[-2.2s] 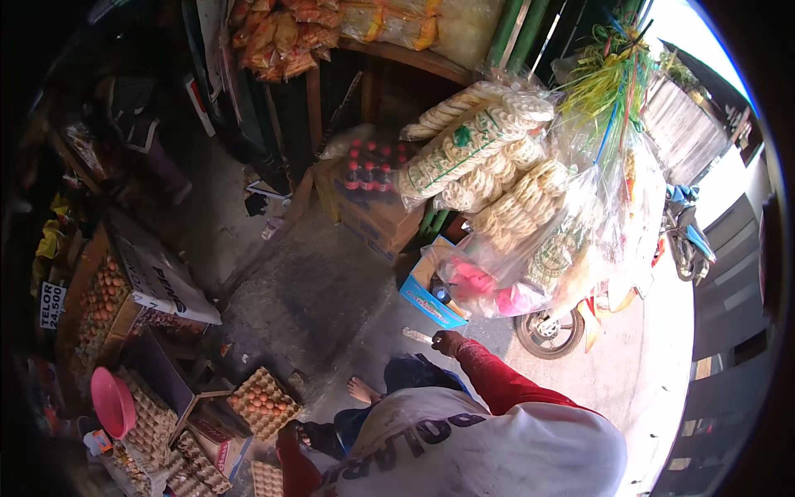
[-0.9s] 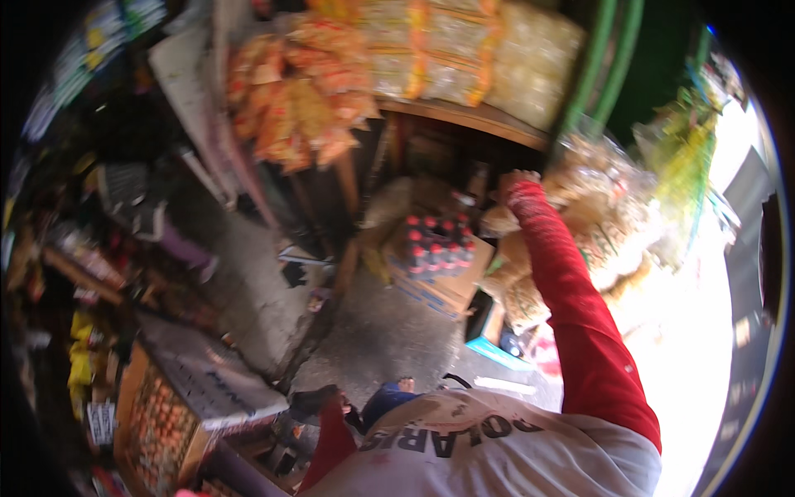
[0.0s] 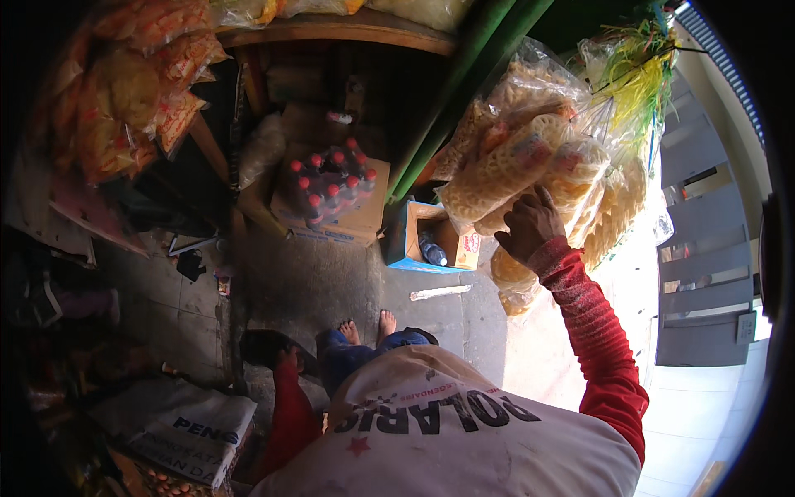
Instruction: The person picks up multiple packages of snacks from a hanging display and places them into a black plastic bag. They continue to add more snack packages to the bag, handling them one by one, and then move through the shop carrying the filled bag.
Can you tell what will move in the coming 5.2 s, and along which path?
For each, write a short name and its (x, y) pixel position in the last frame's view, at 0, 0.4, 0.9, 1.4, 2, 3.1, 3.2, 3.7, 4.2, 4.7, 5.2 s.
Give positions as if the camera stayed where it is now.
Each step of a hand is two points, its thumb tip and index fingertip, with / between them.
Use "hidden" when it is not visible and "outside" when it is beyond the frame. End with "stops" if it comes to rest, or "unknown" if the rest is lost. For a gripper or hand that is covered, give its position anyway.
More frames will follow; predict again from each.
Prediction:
black plastic bag: (271, 348) (281, 337) (295, 355) (336, 332) (456, 308) (505, 346) (517, 351) (546, 341) (603, 300) (609, 242) (612, 257)
cracker pack with pink and blue label: (503, 170) (534, 168) (534, 206) (534, 206) hidden hidden hidden hidden hidden hidden hidden
white cracker pack with blue label: hidden hidden hidden hidden hidden (598, 127) (595, 126) (620, 192) (652, 239) (668, 241) (672, 241)
white cracker pack with blue label: hidden hidden hidden hidden hidden hidden hidden (604, 141) (631, 199) (626, 209) (631, 211)
thick white cracker pack: hidden hidden hidden hidden hidden hidden hidden (608, 117) (608, 117) (604, 151) (561, 164)
left hand: (296, 346)/(294, 349) (299, 348)/(295, 350) (297, 334)/(297, 339) (366, 334)/(354, 334) (457, 332)/(451, 337) (519, 348)/(520, 347) (531, 341)/(531, 342) (545, 334)/(539, 337) (591, 260)/(573, 257) (644, 268)/(625, 257) (654, 273)/(630, 263)
right hand: (501, 231)/(513, 226) (497, 229)/(498, 209) (460, 341)/(458, 332) (523, 350)/(521, 350) (539, 320)/(535, 317) (592, 134)/(578, 129) (588, 135)/(572, 127) (606, 194)/(596, 164) (630, 246)/(622, 215) (606, 158)/(605, 150) (573, 160)/(554, 152)

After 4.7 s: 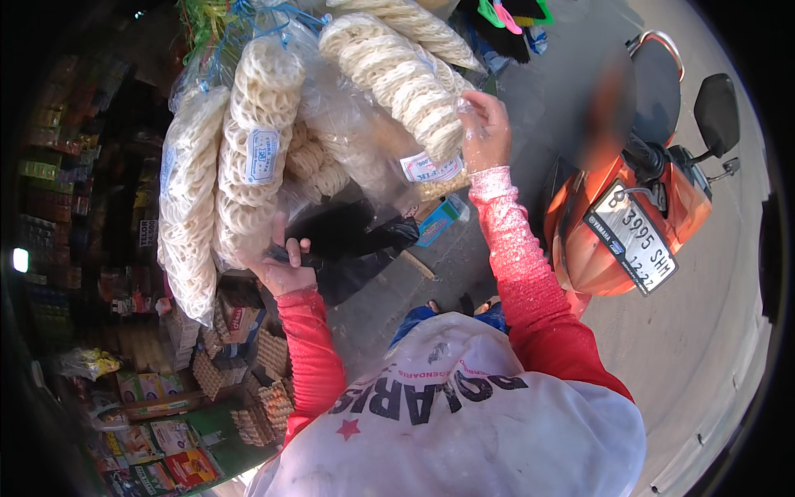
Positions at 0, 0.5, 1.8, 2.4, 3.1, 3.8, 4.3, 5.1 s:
black plastic bag: (350, 246) (338, 271) (388, 269) (354, 285) (295, 341) (343, 306) (312, 318) (294, 318)
white cracker pack with blue label: (257, 152) (242, 150) (211, 206) (188, 207) hidden hidden hidden hidden
thick white cracker pack: (397, 83) (384, 113) (278, 132) (233, 152) (187, 213) (184, 200) (160, 201) (142, 197)
white cracker pack with blue label: (416, 25) (416, 25) (396, 61) (430, 97) (262, 154) (260, 141) (214, 157) (179, 170)
clear bag of orange snacks with white label: hidden hidden hidden (392, 86) (286, 154) (262, 178) (225, 193) (195, 213)
short cracker pack with blue label: hidden hidden hidden hidden (351, 114) (304, 153) (272, 157) (241, 168)
left hand: (234, 251)/(255, 223) (208, 248)/(234, 221) (292, 225)/(315, 196) (249, 249)/(269, 218) (334, 268)/(324, 250) (277, 258)/(282, 238) (237, 272)/(244, 252) (208, 283)/(214, 263)
right hand: (459, 109)/(466, 95) (425, 115)/(425, 105) (455, 77)/(459, 81) (414, 150)/(417, 130) (295, 253)/(295, 219) (321, 216)/(332, 192) (279, 237)/(299, 189) (259, 256)/(268, 215)

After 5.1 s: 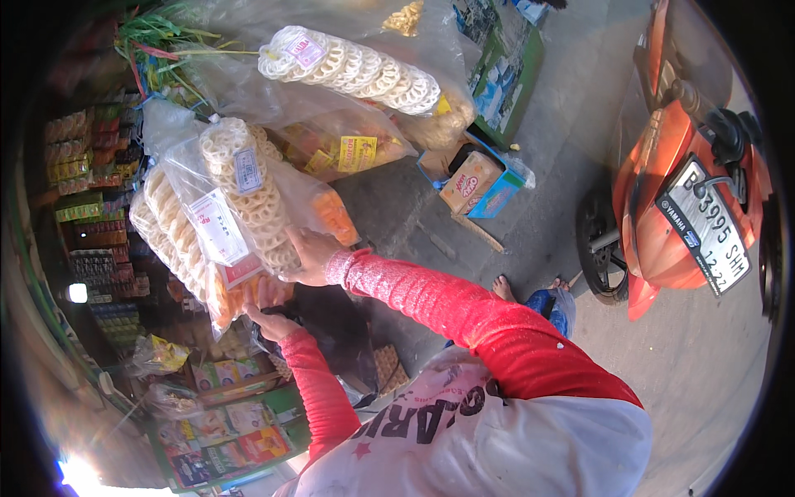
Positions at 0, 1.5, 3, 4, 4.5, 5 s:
black plastic bag: (333, 329) (431, 325) (323, 295) (333, 173) (300, 169) (308, 206)
long cracker pack with green print: hidden (246, 169) (246, 169) (250, 181) (254, 187) (261, 189)
cracker pack with pink and blue label: hidden hidden hidden (324, 112) (321, 126) (285, 141)
clear bag of pink crackers: hidden (356, 197) (337, 208) (227, 207) stops
left hand: (242, 307)/(249, 284) (410, 330)/(420, 338) (335, 266)/(344, 266) (304, 148)/(318, 143) (315, 172)/(326, 174) (313, 205)/(327, 217)
right hand: (288, 275)/(293, 230) (599, 143)/(584, 130) (341, 218)/(349, 189) (288, 218)/(278, 206) (270, 219)/(259, 211) (293, 168)/(294, 155)

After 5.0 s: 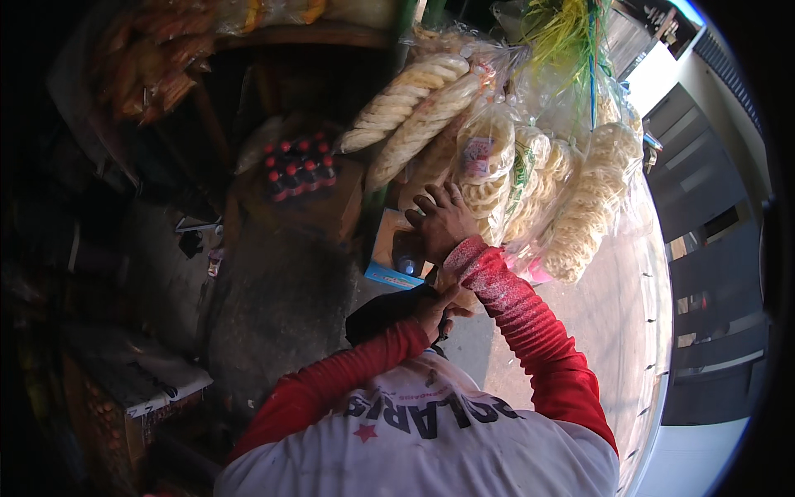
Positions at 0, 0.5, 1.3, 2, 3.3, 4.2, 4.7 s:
black plastic bag: (388, 317) (369, 290) (351, 297) (389, 280) (321, 300) (378, 301) (385, 325)
long cracker pack with green print: (594, 199) (594, 199) (594, 199) (558, 193) (573, 206) (519, 189) (469, 180)
cracker pack with pink and blue label: (484, 171) (499, 176) (492, 168) (416, 162) (428, 188) (442, 158) (442, 158)
left hand: (452, 284)/(464, 296) (391, 278)/(402, 281) (409, 261)/(422, 264) (390, 241)/(391, 242) (405, 272)/(400, 261) (469, 283)/(468, 277) (421, 266)/(433, 278)
right hand: (420, 235)/(415, 214) (456, 233)/(465, 226) (431, 240)/(431, 222) (531, 250)/(561, 229) (556, 265)/(587, 240) (509, 266)/(518, 237) (499, 273)/(497, 248)

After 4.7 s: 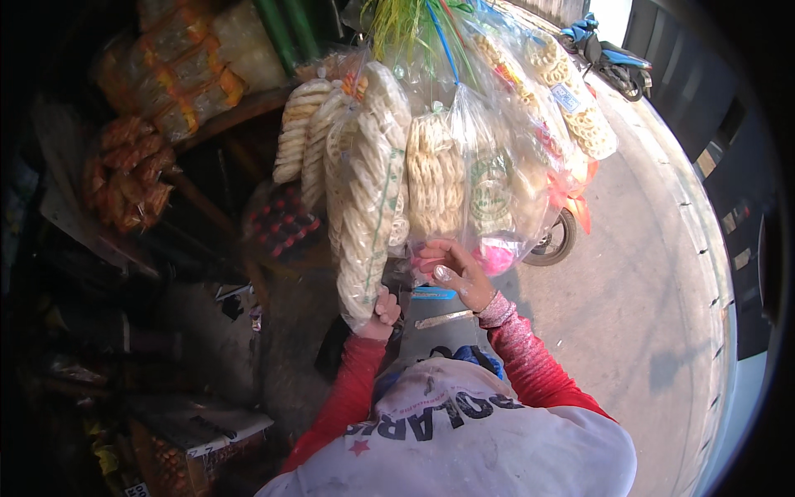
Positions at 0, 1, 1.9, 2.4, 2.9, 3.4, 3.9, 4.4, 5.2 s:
black plastic bag: (338, 345) (365, 341) (351, 331) (354, 311) (316, 335) (335, 348) (336, 350) (334, 355) (307, 272)
long cracker pack with green print: (373, 193) (320, 188) (316, 194) (366, 177) (431, 189) (447, 198) (463, 201) (461, 200) (496, 202)
clear bag of pink crackers: (475, 242) (471, 245) (526, 252) (450, 265) stops
left hand: (361, 285)/(376, 293) (308, 285)/(314, 298) (295, 276)/(306, 283) (331, 285)/(335, 288) (421, 322)/(416, 308) (374, 281)/(386, 272) (410, 298)/(425, 293) (381, 277)/(399, 274) (398, 217)/(373, 204)
right hand: (435, 271)/(432, 246) (413, 248)/(402, 252) (537, 246)/(529, 247) (450, 210)/(444, 188) (419, 74)/(415, 64) (442, 64)/(428, 68) (446, 69)/(440, 73) (439, 80)/(439, 72) (459, 58)/(458, 73)

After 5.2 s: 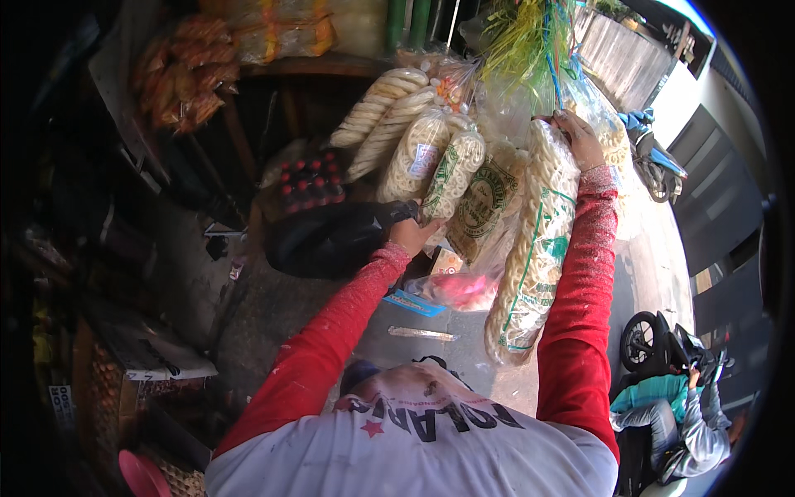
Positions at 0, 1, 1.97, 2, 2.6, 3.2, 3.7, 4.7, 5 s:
black plastic bag: (333, 239) (393, 143) (378, 121) (375, 119) (372, 105) (375, 97) (361, 69) (382, 100) (394, 129)
long cracker pack with green print: (537, 242) (528, 241) (518, 220) (517, 219) (512, 215) (516, 214) (533, 205) (541, 213) (511, 214)
left hand: (442, 221)/(421, 201) (546, 83)/(548, 104) (513, 153)/(504, 143) (512, 153)/(503, 143) (504, 150)/(493, 139) (488, 139)/(475, 127) (477, 131)/(462, 119) (506, 146)/(489, 131) (538, 165)/(531, 147)
right hand: (559, 113)/(553, 124) (555, 116)/(545, 122) (550, 114)/(544, 109) (549, 113)/(542, 109) (542, 111)/(535, 107) (547, 110)/(544, 106) (553, 115)/(550, 109) (571, 118)/(564, 113) (571, 123)/(567, 116)

